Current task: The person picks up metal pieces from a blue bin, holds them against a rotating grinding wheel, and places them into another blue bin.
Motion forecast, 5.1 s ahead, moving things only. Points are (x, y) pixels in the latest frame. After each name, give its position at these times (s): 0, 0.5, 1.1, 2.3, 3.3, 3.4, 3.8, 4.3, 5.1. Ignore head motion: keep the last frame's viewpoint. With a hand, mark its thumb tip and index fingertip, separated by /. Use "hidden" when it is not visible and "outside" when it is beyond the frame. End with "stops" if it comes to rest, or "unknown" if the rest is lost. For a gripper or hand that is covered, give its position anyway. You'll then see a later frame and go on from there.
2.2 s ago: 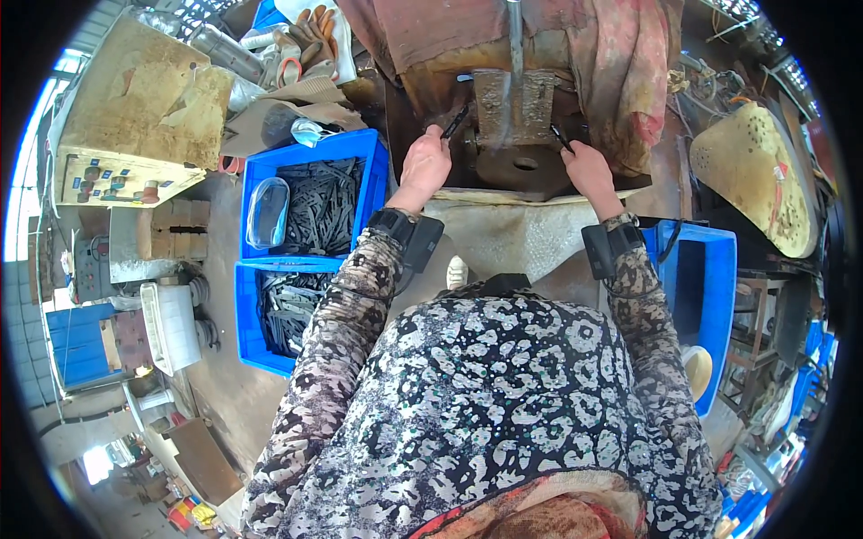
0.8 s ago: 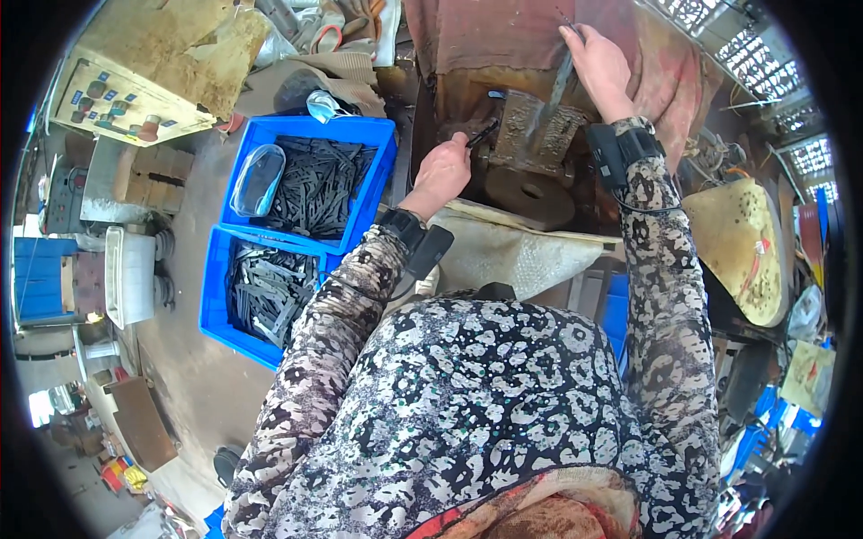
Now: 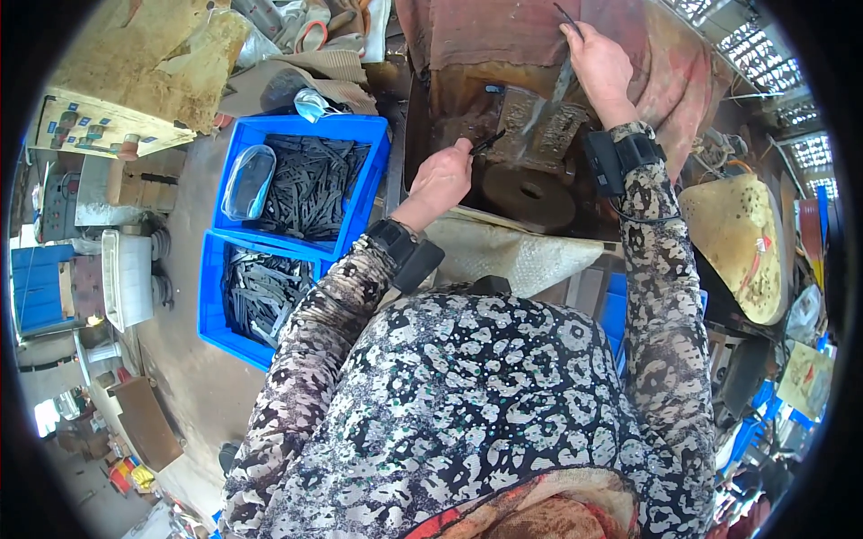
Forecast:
bunch of dark metal strips: (569, 22) (568, 20) hidden (569, 21) (562, 21) (564, 19) (560, 18) (573, 34) (566, 54)
dark flat metal strip: (485, 143) (485, 143) (482, 144) (482, 147) (466, 133) (471, 127) (471, 128) (474, 123) (471, 131)
left hand: (469, 159)/(465, 154) (467, 159)/(462, 156) (464, 159)/(461, 156) (463, 164)/(461, 157) (450, 162)/(455, 145) stops

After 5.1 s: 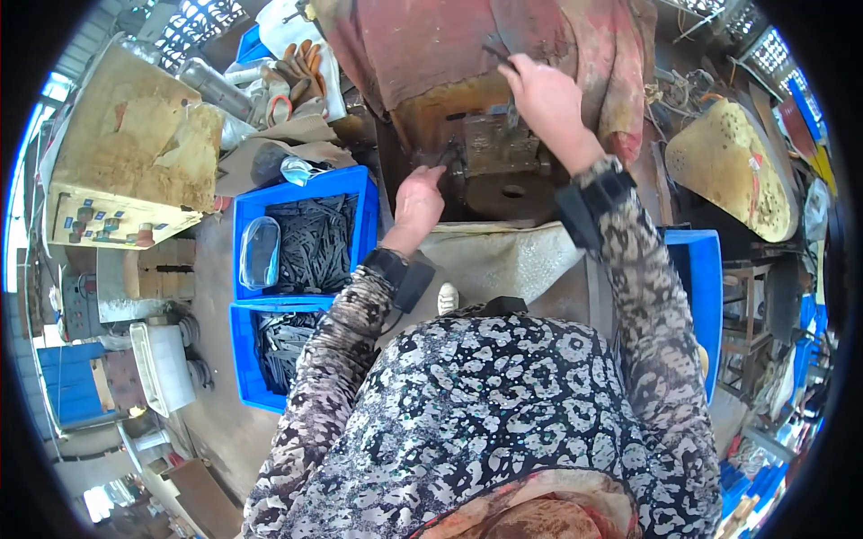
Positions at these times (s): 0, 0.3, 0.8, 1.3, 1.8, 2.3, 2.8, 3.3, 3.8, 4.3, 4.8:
hinged metal grinding jig with lever handle: (506, 135) (509, 132) (507, 131) (503, 132) (507, 135) (517, 182) (515, 195) stops
bunch of dark metal strips: (500, 58) (497, 28) (491, 24) (481, 25) (498, 46) (529, 258) (542, 250) (522, 161) (539, 181) (530, 274) (531, 275)
dark flat metal strip: (444, 158) (450, 162) (453, 170) (449, 169) (441, 155) (459, 142) (453, 153) (473, 147) (457, 133) (488, 163) (492, 167)
left hand: (432, 189)/(445, 170) (441, 189)/(453, 170) (441, 199)/(453, 178) (435, 196)/(447, 180) (430, 182)/(443, 167) (446, 165)/(452, 158) (456, 178)/(452, 178) (486, 175)/(477, 177) (441, 161)/(451, 132) (460, 170)/(477, 162) (450, 170)/(469, 159)
right hand: (506, 73)/(515, 69) (498, 38)/(512, 39) (493, 35)/(507, 37) (487, 38)/(501, 43) (497, 57)/(511, 57) (532, 261)/(533, 247) (528, 264)/(531, 256) (511, 155)/(511, 147) (541, 201)/(530, 195) (518, 289)/(521, 264) (526, 281)/(525, 263)

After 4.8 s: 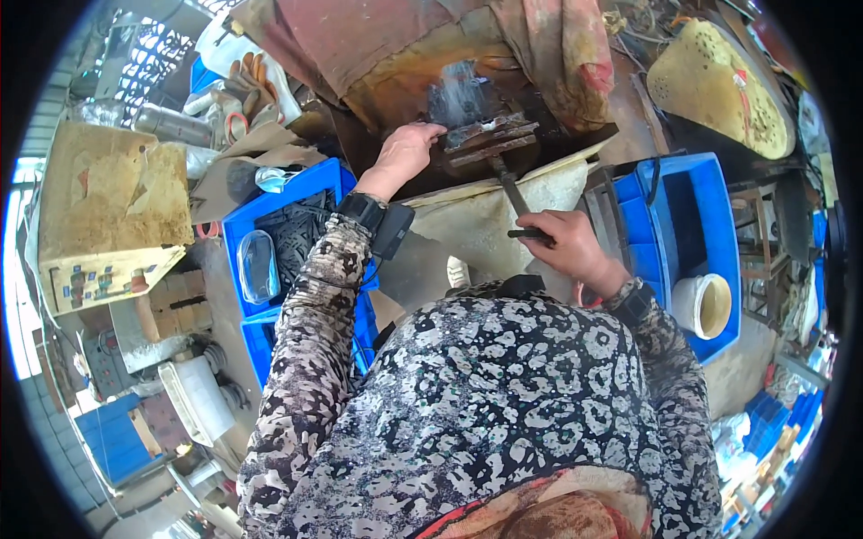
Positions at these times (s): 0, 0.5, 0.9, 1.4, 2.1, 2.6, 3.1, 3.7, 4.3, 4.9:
hinged metal grinding jig with lever handle: (494, 152) (470, 104) (466, 92) (474, 93) stops
bunch of dark metal strips: (531, 234) (503, 5) outside (515, 47) (526, 109) (536, 110) (539, 111) (534, 110) stops
left hand: (426, 143)/(442, 127) (319, 213)/(316, 200) (314, 274)/(312, 266) (313, 335)/(312, 328) (327, 359)/(319, 355) (310, 358)/(290, 360) (320, 341)/(306, 339) (305, 334)/(282, 327) (345, 336)/(340, 327) (327, 334)/(306, 328)
right hand: (528, 241)/(522, 223) (482, 25)/(483, 18) outside (519, 51)/(517, 46) (532, 120)/(533, 119) (542, 120)/(542, 120) (546, 123)/(546, 121) (544, 122)/(545, 121) stops

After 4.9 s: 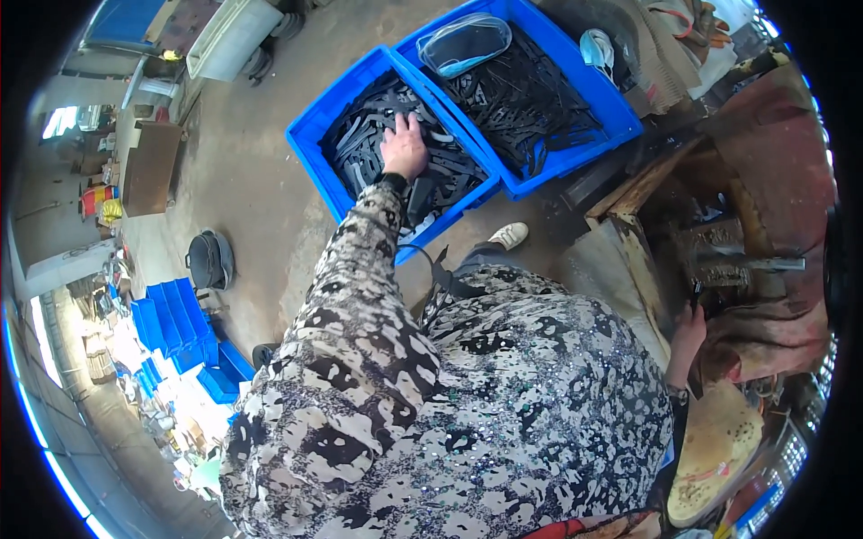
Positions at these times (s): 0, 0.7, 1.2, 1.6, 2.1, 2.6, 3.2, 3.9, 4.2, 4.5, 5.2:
bunch of dark metal strips: (694, 296) (691, 300) (687, 304) (693, 303) (748, 308) (791, 228) stops
dark flat metal strip: hidden hidden hidden hidden (701, 193) (673, 210) stops
left hand: (417, 142)/(412, 116) (502, 92)/(500, 90) (500, 97)/(501, 93) (517, 82)/(520, 78) (659, 180)/(690, 190) (647, 202)/(663, 212) stops
right hand: (689, 305)/(687, 305) (684, 308)/(682, 308) (678, 312)/(680, 311) (683, 306)/(680, 303) (737, 301)/(732, 306) (785, 227)/(790, 231) stops

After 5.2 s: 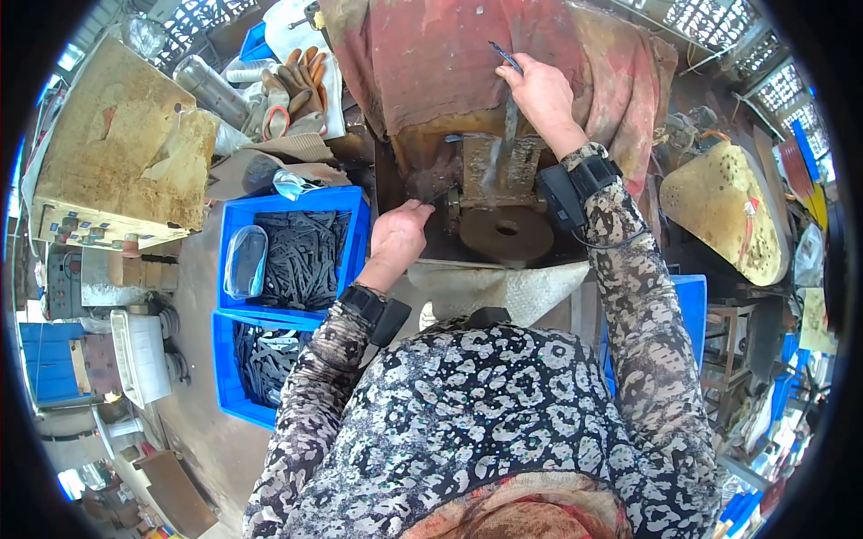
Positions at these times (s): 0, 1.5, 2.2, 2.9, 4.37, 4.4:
hinged metal grinding jig with lever handle: (502, 162) (505, 166) (502, 164) (508, 208) (508, 241) (508, 241)
bunch of dark metal strips: (507, 58) (512, 62) (512, 57) (535, 256) (530, 211) (528, 212)
dark flat metal strip: (437, 198) (441, 201) (432, 193) (454, 155) (485, 184) (482, 179)
left hand: (416, 221)/(431, 210) (419, 229)/(434, 215) (418, 223)/(432, 209) (439, 181)/(451, 169) (491, 222)/(487, 207) (492, 214)/(489, 203)
right hand: (500, 69)/(512, 67) (505, 74)/(515, 70) (504, 68)/(515, 67) (523, 258)/(530, 242) (527, 200)/(518, 193) (523, 204)/(514, 197)

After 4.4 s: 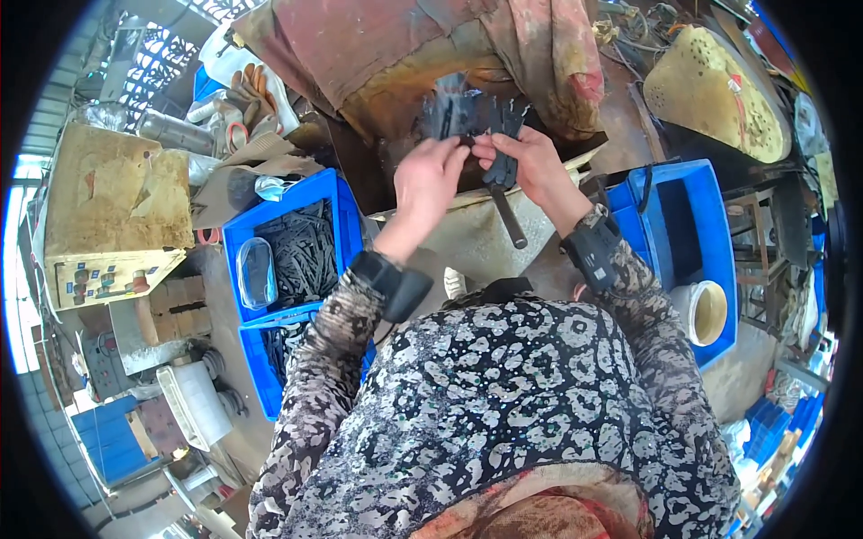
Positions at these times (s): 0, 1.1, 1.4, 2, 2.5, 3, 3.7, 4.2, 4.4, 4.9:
hinged metal grinding jig with lever handle: (485, 175) (485, 175) (489, 164) (486, 160) (430, 123) (452, 102) (443, 112) stops
bunch of dark metal strips: (506, 140) (531, 201) (531, 247) (526, 258) (493, 57) outside (527, 77) (536, 125) (540, 126) (553, 137)
dark flat metal strip: (446, 121) (430, 115) (463, 140) (471, 144) hidden hidden hidden hidden hidden hidden
left hand: (468, 153)/(462, 143) (417, 141)/(424, 117) (432, 150)/(451, 137) (431, 156)/(448, 142) (419, 179)/(423, 170) (431, 170)/(432, 166) (390, 186)/(386, 191) (303, 274)/(304, 265) (331, 259)/(332, 253) (348, 252)/(332, 240)
right hand: (497, 134)/(487, 130) (520, 219)/(517, 210) (520, 269)/(517, 242) (530, 267)/(520, 245) (478, 68)/(481, 56) outside (522, 89)/(521, 91) (536, 134)/(537, 128) (542, 136)/(544, 130) (553, 147)/(559, 140)

